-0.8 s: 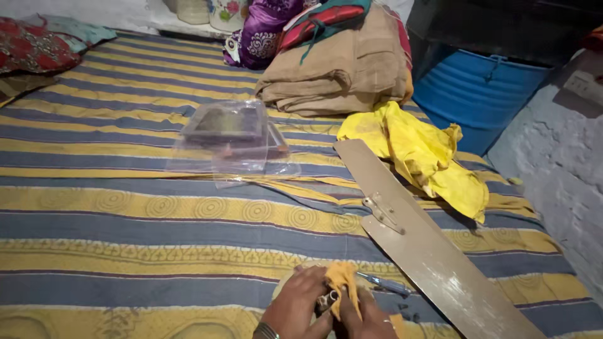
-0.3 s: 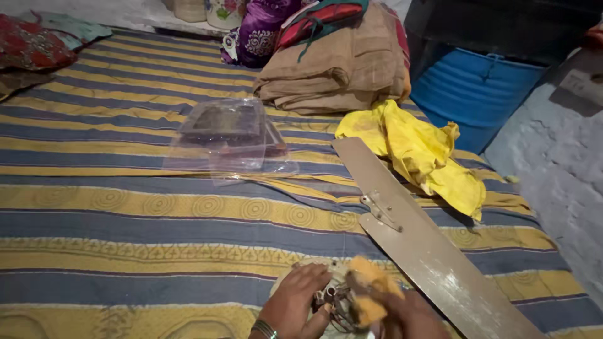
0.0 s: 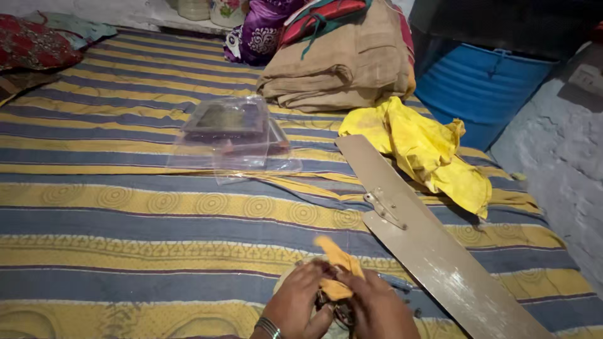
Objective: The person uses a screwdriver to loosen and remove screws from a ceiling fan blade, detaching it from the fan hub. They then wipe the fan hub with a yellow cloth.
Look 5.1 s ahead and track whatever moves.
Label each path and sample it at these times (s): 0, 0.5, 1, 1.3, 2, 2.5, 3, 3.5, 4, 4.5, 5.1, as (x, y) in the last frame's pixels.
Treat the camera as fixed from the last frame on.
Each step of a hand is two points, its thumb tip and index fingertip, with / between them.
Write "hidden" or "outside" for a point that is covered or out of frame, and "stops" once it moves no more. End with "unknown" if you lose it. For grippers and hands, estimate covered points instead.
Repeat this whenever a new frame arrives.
small orange-yellow cloth: (339, 269) (371, 290) (350, 288) (360, 305) (355, 296) (349, 291) (338, 287) (336, 291) (347, 312) (340, 313) (361, 319)
left hand: (329, 306)/(327, 271) (325, 307)/(329, 274) (329, 310)/(327, 269) (336, 309)/(325, 272) (326, 310)/(326, 278) (321, 302)/(322, 280) (320, 301)/(318, 281) (320, 307)/(321, 284) (323, 303)/(316, 282) stops
right hand: (357, 298)/(343, 273) (371, 289)/(375, 270) (343, 311)/(348, 304) (360, 327)/(366, 311) (367, 305)/(364, 286) (373, 303)/(355, 283) (349, 307)/(348, 280) (333, 303)/(343, 273) (367, 291)/(364, 283) (353, 300)/(356, 279) (378, 303)/(375, 290)

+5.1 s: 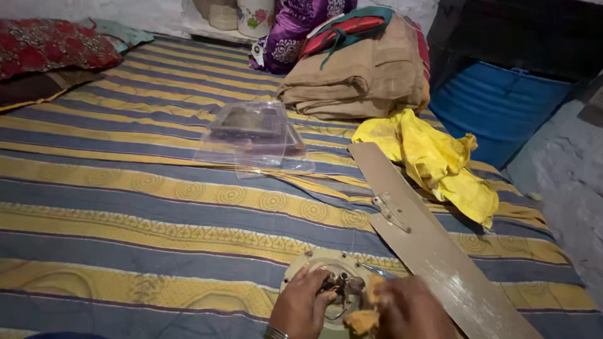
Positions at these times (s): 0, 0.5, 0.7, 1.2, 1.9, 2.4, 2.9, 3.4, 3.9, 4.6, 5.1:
small orange-yellow cloth: (366, 309) (358, 297) (364, 298) (370, 307) (365, 284) (361, 287) (344, 305) (373, 299) (364, 280) (354, 275) (351, 263)
round beige fan hub: (332, 291) (331, 290) (332, 290) (331, 291) (333, 292) (333, 294) (333, 296) (332, 299) (332, 305) (336, 294) (330, 297)
left hand: (330, 293)/(326, 272) (332, 292)/(328, 273) (331, 291)/(327, 271) (332, 293)/(326, 273) (332, 294)/(329, 272) (332, 294)/(329, 272) (330, 294)/(326, 273) (335, 297)/(328, 266) (334, 296)/(333, 261) (329, 286)/(328, 254) (327, 283)/(340, 256)
right hand: (383, 295)/(381, 284) (366, 276)/(373, 272) (379, 272)/(380, 269) (381, 281)/(379, 280) (363, 315)/(363, 288) (359, 323)/(356, 285) (350, 338)/(344, 311) outside/(352, 296) (361, 329)/(360, 284) (372, 319)/(354, 275) (370, 307)/(350, 264)

